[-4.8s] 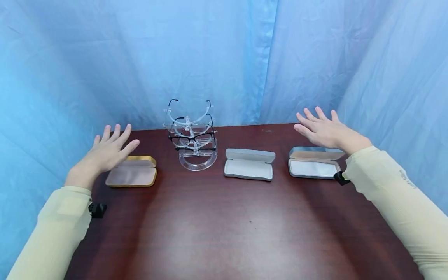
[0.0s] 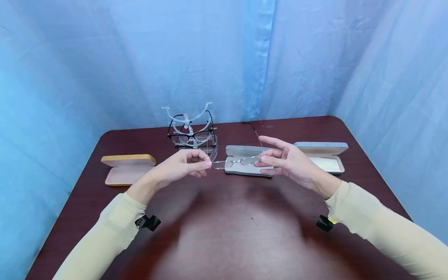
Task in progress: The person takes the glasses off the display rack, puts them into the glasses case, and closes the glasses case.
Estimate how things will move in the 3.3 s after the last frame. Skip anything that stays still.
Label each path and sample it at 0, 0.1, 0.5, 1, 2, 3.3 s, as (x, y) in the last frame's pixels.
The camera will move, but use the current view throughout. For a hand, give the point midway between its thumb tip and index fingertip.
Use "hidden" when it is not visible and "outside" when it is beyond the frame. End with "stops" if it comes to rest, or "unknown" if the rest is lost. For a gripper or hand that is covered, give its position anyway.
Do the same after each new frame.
left hand: (214, 165) (214, 166) (214, 165) (213, 164) (214, 159) (214, 145)
right hand: (264, 147) (263, 148) (262, 149) (261, 148) (260, 156) (261, 147)

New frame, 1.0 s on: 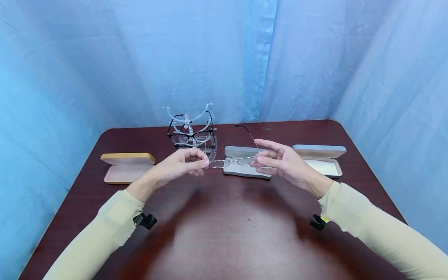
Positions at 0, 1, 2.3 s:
left hand: (212, 164) (213, 159) (213, 145)

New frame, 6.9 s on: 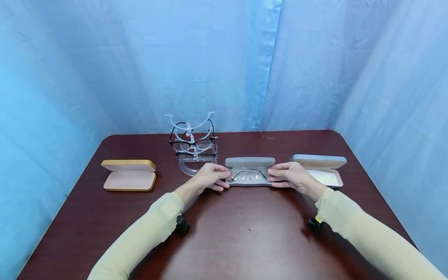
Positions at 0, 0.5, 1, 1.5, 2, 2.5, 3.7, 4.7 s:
left hand: (235, 172) (234, 172) (231, 169) (229, 162) (230, 158) (231, 159) (232, 163) (233, 165)
right hand: (273, 169) (273, 169) (276, 167) (279, 156) (277, 155) (277, 157) (275, 162) (275, 165)

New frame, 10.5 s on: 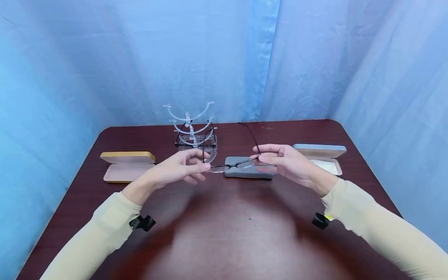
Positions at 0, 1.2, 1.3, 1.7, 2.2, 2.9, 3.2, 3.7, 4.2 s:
black-rimmed glasses: (233, 166) (239, 170) (240, 170) (240, 166) (240, 162) stops
left hand: (214, 161) (222, 164) (223, 166) (225, 162) (223, 155) stops
right hand: (259, 154) (266, 158) (267, 157) (269, 151) (269, 148) (268, 151) (267, 150) (265, 151) (264, 155)

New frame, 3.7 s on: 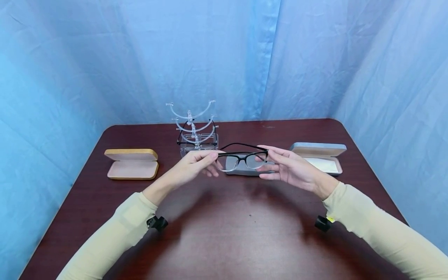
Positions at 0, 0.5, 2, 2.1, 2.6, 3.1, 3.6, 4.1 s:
black-rimmed glasses: (242, 159) (241, 160) (255, 158) (260, 157) (280, 163) (302, 161) (314, 161) (316, 162)
left hand: (225, 155) (224, 155) (237, 155) (241, 156) (262, 158) (285, 157) (295, 155) (297, 155)
right hand: (265, 149) (264, 152) (279, 151) (284, 152) (302, 159) (323, 156) (336, 158) (339, 158)

